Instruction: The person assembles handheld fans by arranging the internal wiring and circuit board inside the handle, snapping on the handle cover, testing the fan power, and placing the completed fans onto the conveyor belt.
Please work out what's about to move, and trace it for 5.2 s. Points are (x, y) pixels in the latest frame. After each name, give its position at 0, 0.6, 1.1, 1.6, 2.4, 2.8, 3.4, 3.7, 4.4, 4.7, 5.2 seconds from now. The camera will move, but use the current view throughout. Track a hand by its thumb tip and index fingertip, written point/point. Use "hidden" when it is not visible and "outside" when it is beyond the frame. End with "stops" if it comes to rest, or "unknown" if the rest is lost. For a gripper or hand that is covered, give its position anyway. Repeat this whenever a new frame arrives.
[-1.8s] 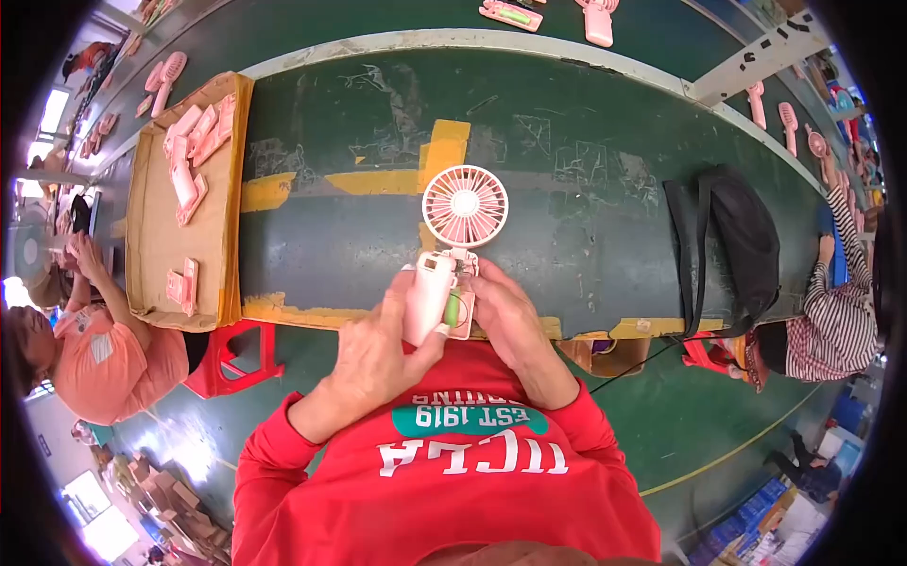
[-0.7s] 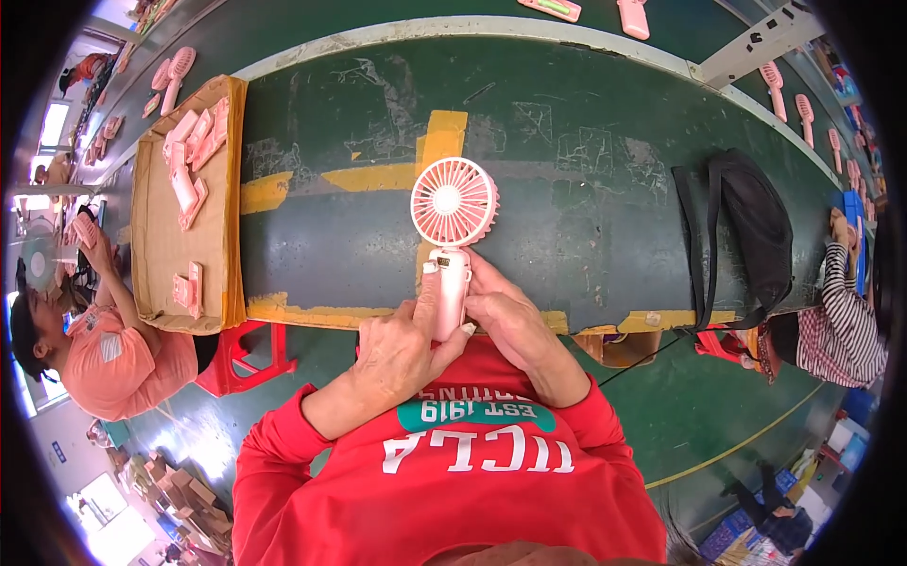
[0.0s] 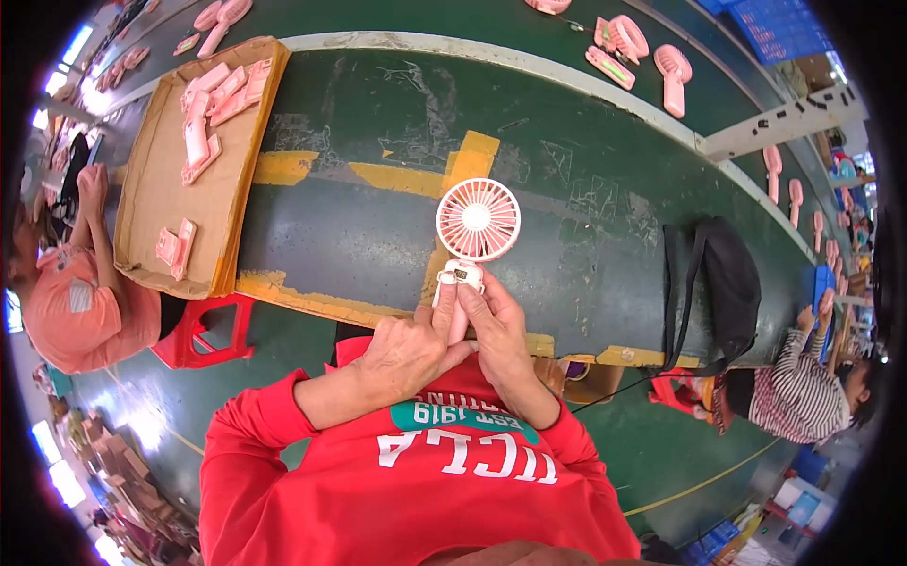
pink handheld fan: (473, 238) (486, 252) (482, 249) (521, 171) outside stops
pink handheld fan: (548, 6) (548, 6) (548, 6) (548, 6) (548, 6) (626, 14) (413, 160) (318, 222) (266, 258) (239, 250) (363, 217)
pink handle cover: (456, 301) (445, 310) (440, 307) (472, 232) (476, 5) stops
left hand: (462, 347)/(444, 277) (473, 339)/(457, 309) (468, 327)/(460, 321) (454, 263)/(463, 264) (453, 50)/(427, 17) (476, 54)/(450, 23) (489, 154)/(469, 109) (395, 193)/(370, 146) (373, 241)/(356, 180) (340, 223)/(326, 174) (364, 215)/(361, 150)
right hand: (465, 289)/(457, 265) (480, 304)/(478, 266) (476, 290)/(473, 262) (474, 243)/(460, 222) (600, 88)/(605, 65) (634, 62)/(642, 71) (472, 216)/(474, 209) (463, 266)/(453, 227) (486, 298)/(502, 279) (473, 277)/(479, 270) (501, 258)/(473, 264)

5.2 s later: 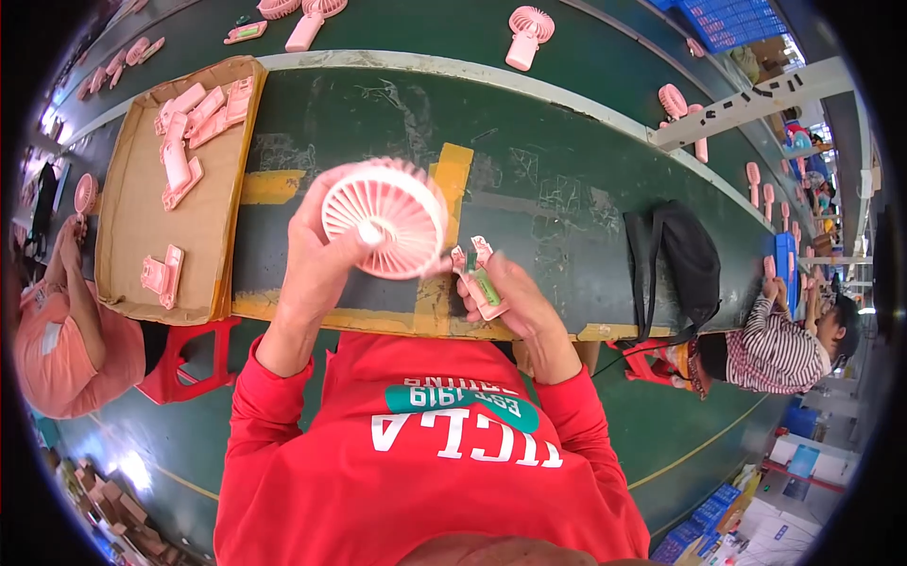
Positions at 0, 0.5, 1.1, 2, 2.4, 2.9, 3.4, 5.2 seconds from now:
pink handheld fan: (391, 225) (440, 242) (444, 238) (451, 227) (455, 229) (454, 231) (451, 230) (449, 225)
left hand: (379, 224)/(362, 165) (430, 223)/(411, 176) (433, 226)/(410, 184) (433, 273)/(433, 262) (426, 266)/(424, 261) (426, 268)/(424, 265) (428, 273)/(426, 266) (432, 294)/(451, 271)
right hand: (486, 255)/(458, 263) (453, 289)/(435, 290) (445, 286)/(434, 282) (448, 259)/(434, 265) (469, 255)/(443, 261) (468, 256)/(442, 260) (462, 261)/(439, 260) (446, 280)/(436, 262)

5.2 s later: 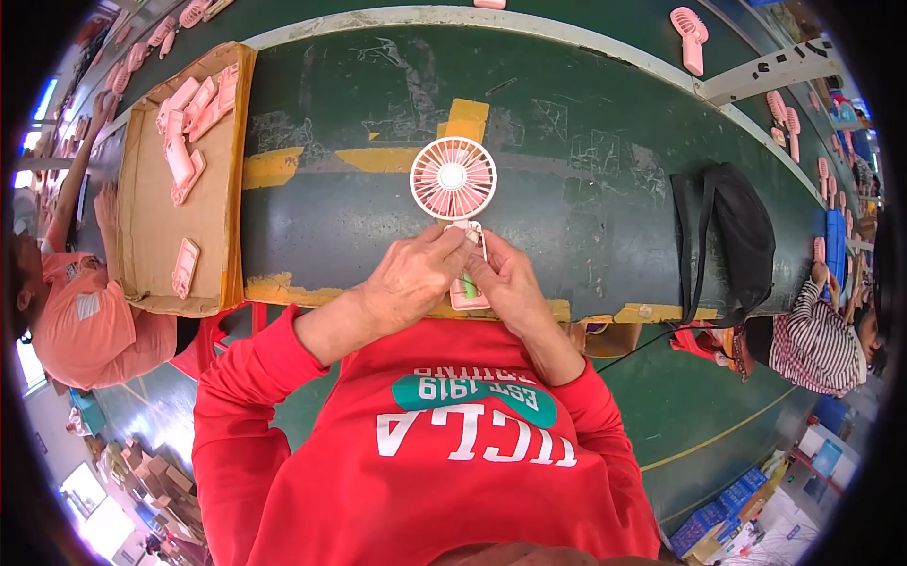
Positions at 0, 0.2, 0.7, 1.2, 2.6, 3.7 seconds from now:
pink handle cover: (186, 267) (186, 267) (186, 267) (186, 267) (185, 281) (396, 260)
left hand: (448, 273)/(467, 247) (451, 268)/(473, 242) (426, 253)/(435, 236) (444, 272)/(451, 257) (188, 249)/(175, 221) (383, 291)/(371, 252)
right hand: (463, 256)/(454, 236) (467, 252)/(457, 233) (474, 231)/(456, 233) stops

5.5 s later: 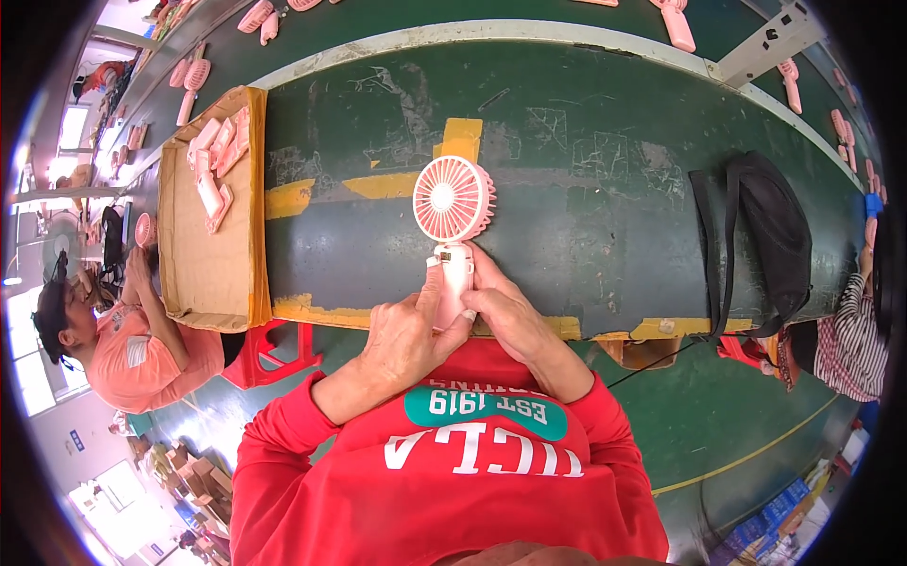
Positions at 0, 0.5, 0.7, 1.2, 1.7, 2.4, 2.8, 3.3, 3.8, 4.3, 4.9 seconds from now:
pink handheld fan: (453, 221) (463, 221) (485, 216) (517, 231) (498, 216) (508, 91) outside outside stops
pink handheld fan: hidden hidden hidden hidden hidden outside outside outside outside (391, 115) (374, 204)
pink handle cover: (452, 286) (457, 287) (462, 281) (469, 295) (459, 282) (480, 163) outside outside stops
left hand: (459, 321)/(431, 264) (464, 322)/(441, 264) (468, 305)/(443, 263) (482, 323)/(469, 278) (473, 302)/(468, 296) (495, 202)/(498, 199) outside outside outside (414, 134)/(353, 78) (371, 228)/(365, 170)
right hand: (471, 299)/(451, 245) (460, 271)/(455, 248) (482, 264)/(471, 239) (485, 286)/(482, 248) (476, 266)/(474, 237) (502, 138)/(491, 125) (486, 133)/(492, 111) (483, 144)/(482, 125) (489, 139)/(488, 121) (485, 174)/(481, 138) (460, 264)/(484, 223)

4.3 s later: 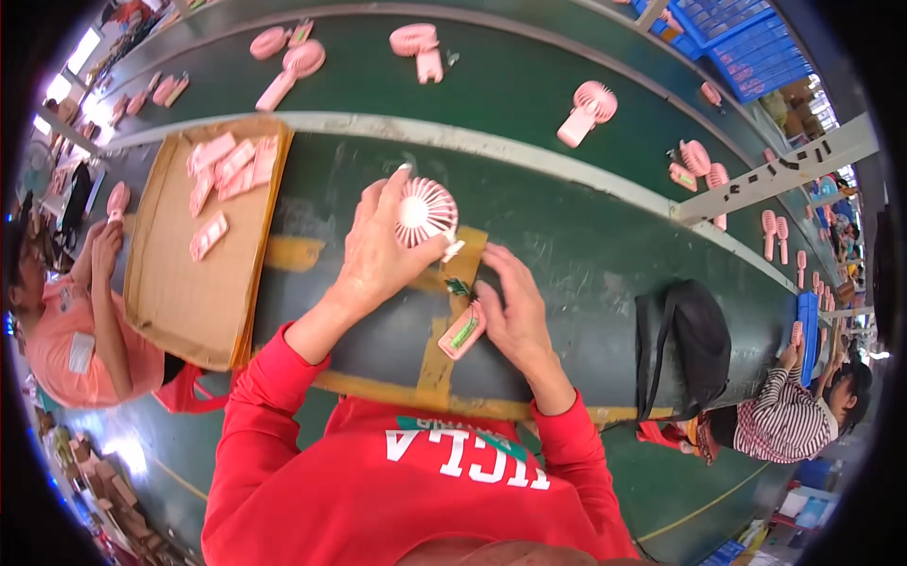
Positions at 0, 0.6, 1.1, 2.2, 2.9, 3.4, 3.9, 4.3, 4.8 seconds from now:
pink handheld fan: (427, 218) (388, 289) (359, 301) (430, 333) (438, 314) stops
left hand: (441, 241)/(401, 170) (376, 308)/(387, 257) (346, 296)/(346, 252) (422, 305)/(412, 265) (435, 352)/(436, 341) (420, 346)/(418, 340) (422, 345)/(418, 342) (423, 348)/(419, 342) (425, 358)/(444, 337)
right hand: (486, 285)/(490, 256) (441, 352)/(466, 321) (472, 349)/(463, 358) (443, 374)/(433, 366) (449, 338)/(436, 346) (469, 331)/(438, 337) (462, 335)/(440, 337) (458, 339)/(439, 338) (455, 347)/(438, 338)

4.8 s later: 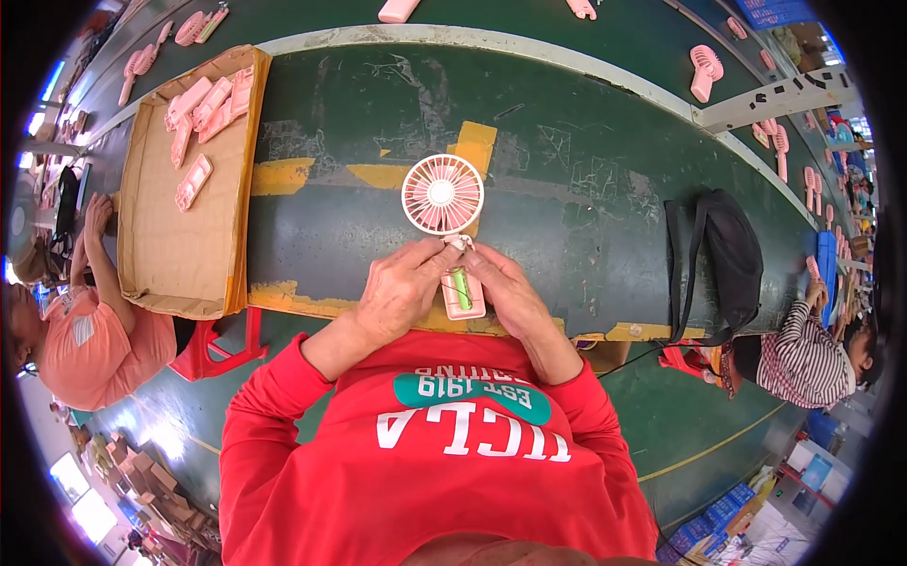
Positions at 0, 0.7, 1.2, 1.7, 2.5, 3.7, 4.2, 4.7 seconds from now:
pink handheld fan: (446, 215) (446, 215) (450, 215) (450, 220) (473, 214) (481, 201) (476, 203) (470, 203)
pink handle cover: (193, 183) (193, 183) (193, 183) (193, 183) (193, 183) (272, 168) (388, 243) (409, 253)
left hand: (437, 270)/(456, 243) (442, 284)/(457, 256) (445, 269)/(459, 237) (427, 285)/(445, 271) (447, 298)/(451, 276) (270, 173)/(266, 146) (377, 275)/(362, 241) (405, 280)/(383, 241)
right hand: (470, 254)/(450, 247) (457, 270)/(447, 245) (461, 251)/(446, 250) (468, 245)/(449, 249) (474, 246)/(454, 241) (482, 229)/(463, 227) (480, 233)/(460, 228) (481, 238)/(458, 229)

